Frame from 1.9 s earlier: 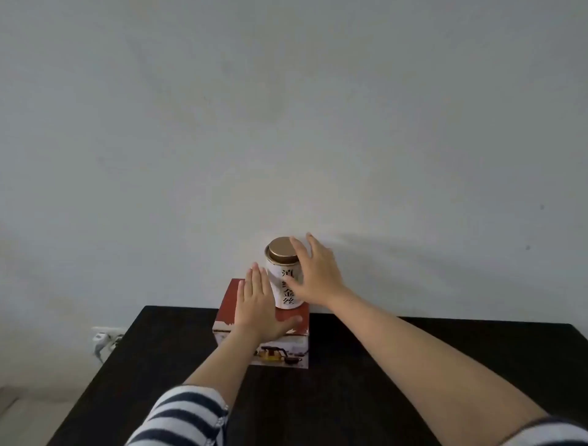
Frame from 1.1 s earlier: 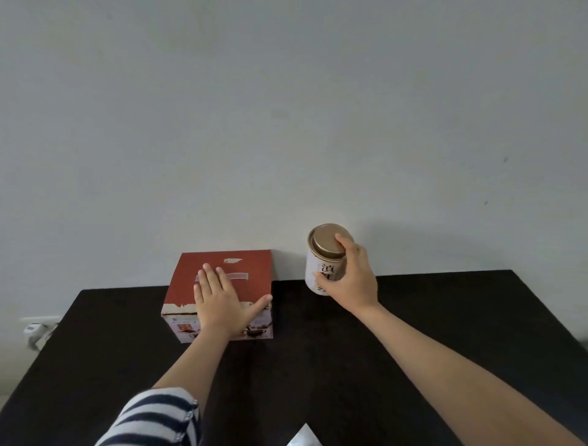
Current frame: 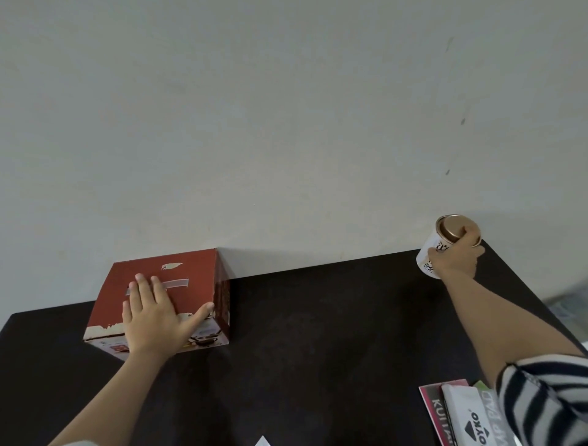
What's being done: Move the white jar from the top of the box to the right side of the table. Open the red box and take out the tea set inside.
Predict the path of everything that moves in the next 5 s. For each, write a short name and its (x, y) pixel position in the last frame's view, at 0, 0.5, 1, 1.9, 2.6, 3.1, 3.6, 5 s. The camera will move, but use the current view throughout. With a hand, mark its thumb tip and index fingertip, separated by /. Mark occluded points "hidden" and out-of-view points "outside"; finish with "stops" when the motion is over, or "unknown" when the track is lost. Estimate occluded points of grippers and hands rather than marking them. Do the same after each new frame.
red cardboard box: (161, 304) (161, 304) (161, 304) (168, 305) (165, 305) (159, 347) (141, 402) (165, 373)
left hand: (210, 304)/(155, 282) (209, 303)/(155, 282) (203, 299)/(152, 276) (133, 305)/(126, 280) (157, 342)/(81, 318) (143, 403)/(82, 370) outside/(44, 413) (104, 342)/(107, 313)
right hand: (433, 253)/(464, 230) (431, 252)/(469, 227) (260, 323)/(266, 289) (164, 358)/(167, 326) (179, 342)/(212, 292) (173, 414)/(216, 337) outside/(193, 375) (97, 425)/(161, 342)

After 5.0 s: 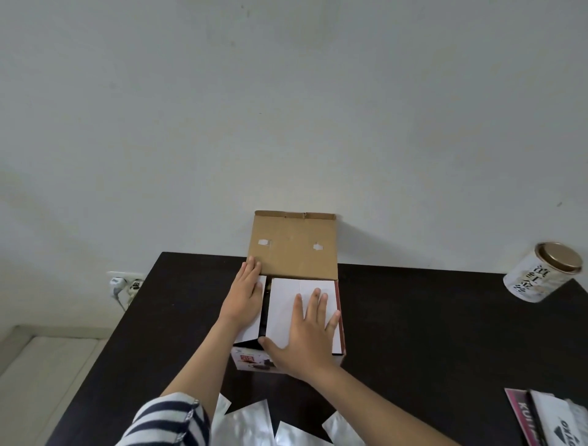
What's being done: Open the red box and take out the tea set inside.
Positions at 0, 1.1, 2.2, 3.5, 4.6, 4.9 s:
round bamboo coasters: hidden (316, 323) (313, 318) (324, 302) (438, 323) (461, 292)
left hand: (258, 279)/(258, 260) (263, 281)/(260, 260) (273, 285)/(257, 258) (270, 296)/(240, 278) (318, 317)/(273, 286) (319, 318)/(272, 288)
right hand: (262, 333)/(302, 288) (387, 311)/(396, 296) (290, 339)/(328, 293) (303, 320)/(337, 280) (419, 335)/(434, 303) (442, 302)/(457, 279)

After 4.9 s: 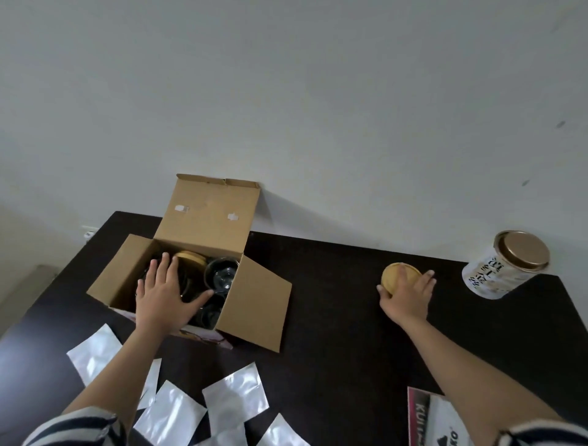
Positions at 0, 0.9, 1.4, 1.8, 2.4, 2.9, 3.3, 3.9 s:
glass cup with black handle: (221, 275) (221, 275) (221, 275) (215, 274) (237, 250) (389, 309) (447, 303) (444, 275)
left hand: (212, 290)/(174, 256) (211, 291)/(172, 257) (205, 288)/(170, 254) (198, 291)/(171, 255) (205, 291)/(173, 256) (235, 297)/(175, 265) stops
right hand: (378, 287)/(403, 264) (356, 299)/(380, 268) (219, 271)/(227, 258) (196, 278)/(226, 264) (219, 259)/(243, 244) (375, 322)/(390, 306) (440, 318)/(451, 298) (450, 292)/(438, 261)

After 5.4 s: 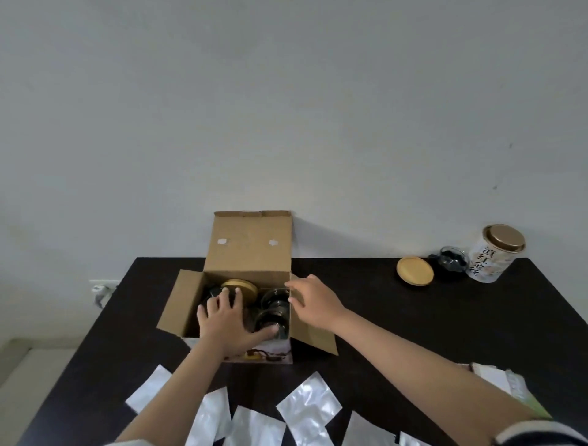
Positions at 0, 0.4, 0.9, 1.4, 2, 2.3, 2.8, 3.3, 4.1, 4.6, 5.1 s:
glass cup with black handle: (272, 323) (269, 324) (266, 323) (368, 303) (467, 305) (463, 288) stops
glass cup with black handle: (277, 300) (277, 300) (277, 300) (277, 300) (277, 300) (277, 300) (277, 300) (277, 300) (274, 302) (285, 271) (447, 320)
left hand: (276, 324)/(238, 285) (260, 339)/(239, 286) (261, 338)/(239, 287) (295, 322)/(239, 286) (293, 324)/(238, 288) (292, 324)/(238, 288) (295, 322)/(238, 288) (294, 327)/(235, 286) (290, 327)/(236, 286) (295, 328)/(237, 287) (296, 330)/(240, 289)
right hand: (289, 297)/(286, 281) (250, 328)/(279, 315) (250, 316)/(264, 308) (354, 295)/(367, 285) (455, 299)/(473, 296) (451, 282)/(468, 285) (448, 279)/(472, 273) (295, 288)/(293, 276) (267, 299)/(272, 293) (275, 287)/(291, 257) (437, 337)/(450, 309)

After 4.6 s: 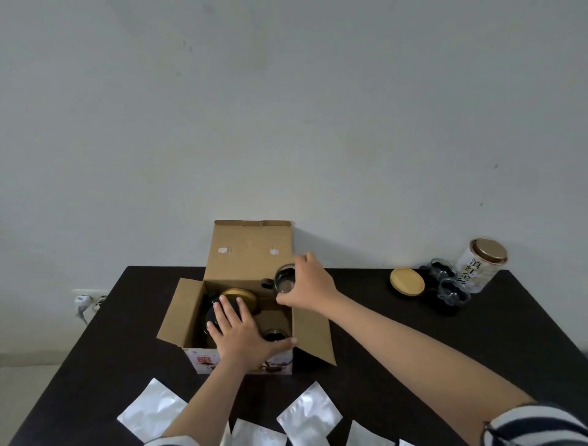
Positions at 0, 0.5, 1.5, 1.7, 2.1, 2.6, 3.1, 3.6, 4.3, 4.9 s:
glass cup with black handle: (286, 280) (438, 328) (460, 316) stops
glass cup with black handle: (275, 337) (275, 337) (275, 337) (275, 337) (275, 337) (275, 337) (271, 340) (269, 328) (374, 318) (499, 300)
left hand: (298, 337)/(237, 296) (298, 338)/(240, 298) (295, 340)/(238, 298) (297, 339)/(238, 298) (298, 338)/(239, 298) (280, 342)/(240, 295) (273, 347)/(233, 296) (273, 346)/(233, 296) (324, 334)/(294, 297) (307, 344)/(286, 310)
right hand: (277, 296)/(292, 266) (430, 344)/(441, 317) (458, 334)/(465, 300) (455, 335)/(466, 296) (408, 320)/(418, 291) (259, 311)/(261, 302) (255, 346)/(263, 335) (253, 326)/(264, 310) (360, 316)/(377, 308) (483, 296)/(500, 295)

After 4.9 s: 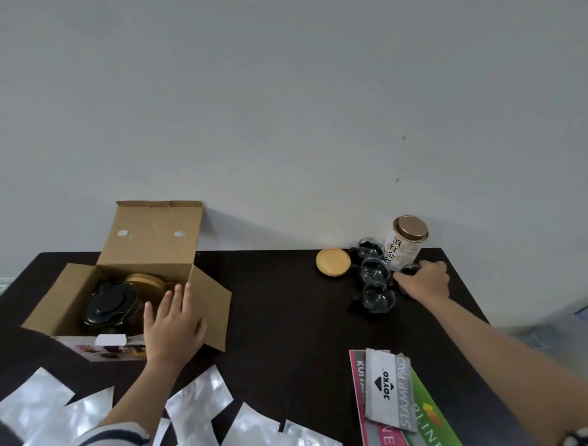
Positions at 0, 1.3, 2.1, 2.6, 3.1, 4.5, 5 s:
round bamboo coasters: (146, 286) (146, 286) (146, 286) (139, 281) (139, 269) (287, 281) (292, 280)
left hand: (204, 328)/(184, 293) (207, 321)/(186, 290) (117, 301)/(87, 278) (111, 302)/(80, 282) (108, 302)/(81, 283) (112, 304)/(85, 285) (111, 303)/(86, 284)
right hand: (394, 274)/(413, 273) (398, 278)/(413, 271) (164, 267)/(175, 257) (122, 273)/(158, 282) (121, 254)/(164, 267) (274, 296)/(309, 281) (283, 299)/(313, 284)

